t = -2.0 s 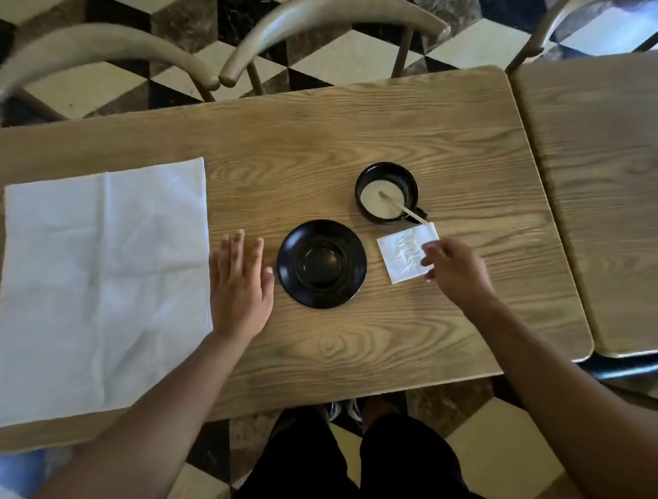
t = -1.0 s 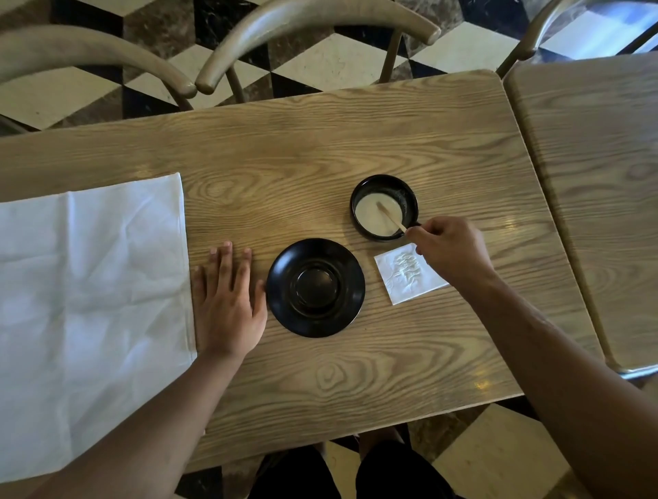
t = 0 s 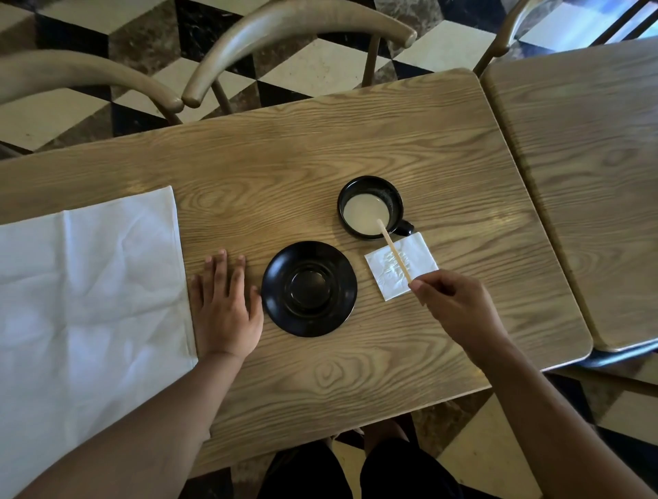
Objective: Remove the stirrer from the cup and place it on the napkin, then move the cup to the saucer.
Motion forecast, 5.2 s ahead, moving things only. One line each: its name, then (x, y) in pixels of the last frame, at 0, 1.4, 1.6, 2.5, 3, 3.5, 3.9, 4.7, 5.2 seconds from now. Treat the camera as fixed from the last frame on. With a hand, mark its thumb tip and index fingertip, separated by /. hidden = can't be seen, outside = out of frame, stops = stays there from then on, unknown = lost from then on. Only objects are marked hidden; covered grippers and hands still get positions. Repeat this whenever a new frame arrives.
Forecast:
wooden stirrer: (400, 260) (410, 295) (409, 303) stops
black cup: (370, 208) (370, 208) (370, 208) (369, 208) (368, 207) (364, 211) (332, 243) (306, 284) (306, 284)
right hand: (413, 284)/(414, 294) (418, 313)/(431, 332) (420, 307)/(432, 324) (403, 221)/(399, 240) (405, 219)/(405, 237) (403, 225)/(403, 244) (374, 256)/(378, 277) (348, 283)/(358, 302) (350, 283)/(357, 300)

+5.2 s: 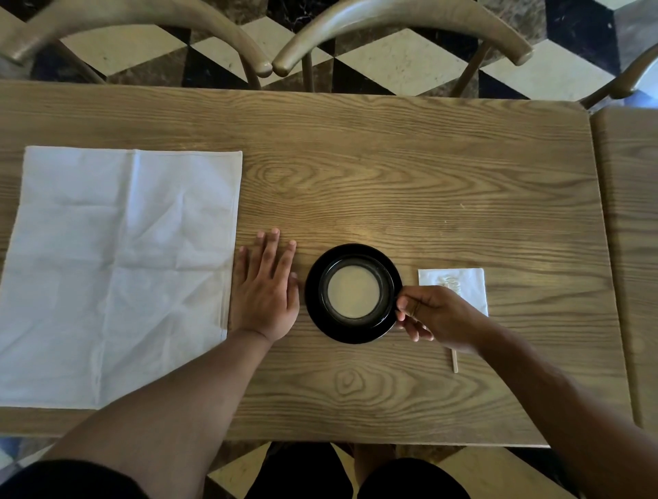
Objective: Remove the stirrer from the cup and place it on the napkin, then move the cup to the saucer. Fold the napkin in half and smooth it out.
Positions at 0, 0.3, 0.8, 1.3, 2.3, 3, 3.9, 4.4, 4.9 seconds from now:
left hand: (287, 274)/(286, 242) (287, 273)/(286, 241) (287, 273)/(286, 242) (286, 273)/(285, 241) (281, 331)/(273, 294) outside outside outside (7, 375)/(8, 390)
right hand: (397, 300)/(402, 321) (399, 297)/(405, 318) (396, 288)/(396, 307) (397, 286)/(394, 303) (378, 389)/(378, 360) outside/(331, 490) outside (133, 483)/(144, 469) (100, 352)/(108, 337)

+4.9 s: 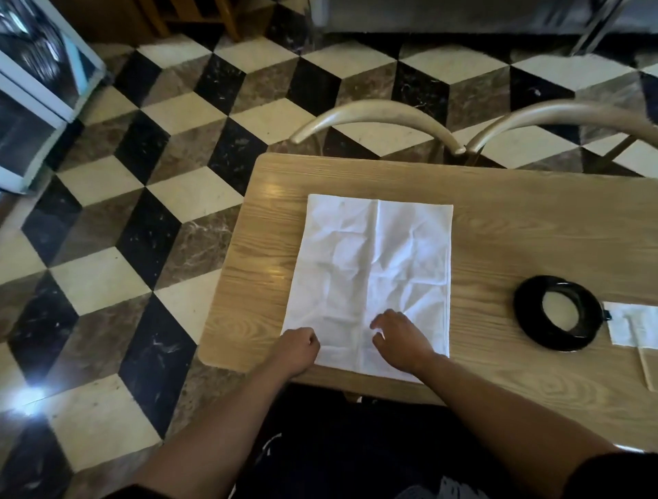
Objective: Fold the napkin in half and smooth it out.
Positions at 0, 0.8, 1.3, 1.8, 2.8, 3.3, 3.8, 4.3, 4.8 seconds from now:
left hand: (315, 335)/(311, 347) (328, 227)/(327, 211) (328, 221)/(322, 202) stops
right hand: (377, 329)/(371, 321) (332, 223)/(338, 208) (334, 219)/(347, 202) (401, 224)/(422, 205) (338, 216)/(345, 200) (406, 224)/(423, 205) (357, 211)/(366, 193) (364, 222)/(377, 202) (416, 223)/(432, 204)

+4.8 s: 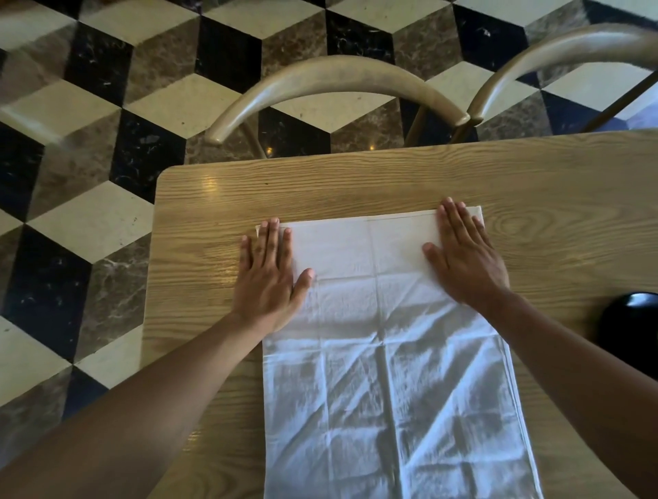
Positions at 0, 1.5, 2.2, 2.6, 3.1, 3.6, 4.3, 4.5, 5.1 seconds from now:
left hand: (308, 268)/(282, 229) (292, 332)/(280, 287) (291, 332)/(280, 290) (291, 332)/(280, 288) (292, 333)/(280, 289) (295, 330)/(281, 289) (292, 333)/(281, 289) (297, 333)/(281, 289) (311, 396)/(295, 347)
right hand: (431, 243)/(447, 207) (440, 310)/(463, 269) (302, 332)/(315, 290) (398, 321)/(415, 278) (427, 308)/(449, 273) (312, 328)/(321, 290) (438, 315)/(462, 273) (439, 314)/(461, 273) (377, 358)/(397, 313)

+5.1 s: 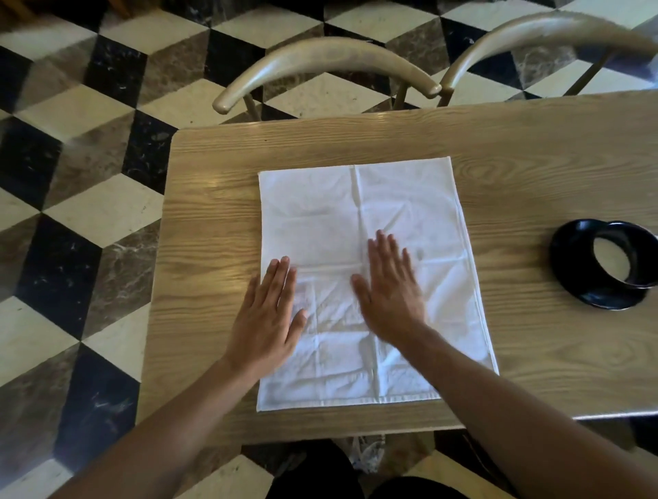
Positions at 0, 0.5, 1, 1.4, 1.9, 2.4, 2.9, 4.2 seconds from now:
left hand: (301, 308)/(288, 269) (289, 340)/(274, 297) stops
right hand: (358, 274)/(376, 241) (284, 336)/(298, 295) (363, 338)/(379, 293) (430, 328)/(447, 285) (311, 330)/(328, 288) (309, 336)/(323, 295) (421, 326)/(444, 284) (386, 327)/(403, 285)

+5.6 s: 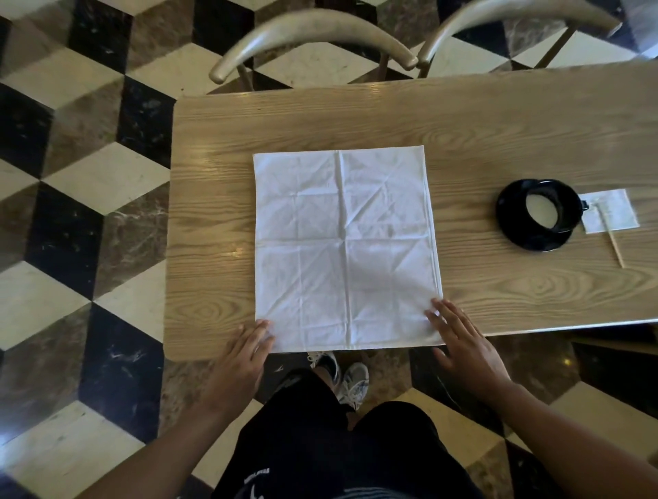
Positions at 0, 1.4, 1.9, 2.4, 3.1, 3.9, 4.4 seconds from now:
white cloth napkin: (344, 241) (344, 194) (341, 183) (341, 190) (342, 196) (343, 200) (344, 203)
left hand: (255, 362)/(267, 337) (254, 200)/(246, 199) (251, 168)/(248, 166) (256, 168)/(254, 166) (258, 167)/(253, 164) (253, 171)/(248, 172) (274, 190)/(267, 166)
right hand: (431, 352)/(431, 311) (445, 203)/(441, 208) (430, 162)/(425, 166) (423, 159)/(423, 165) (427, 159)/(427, 163) (419, 155)/(422, 153) (257, 174)/(269, 155)

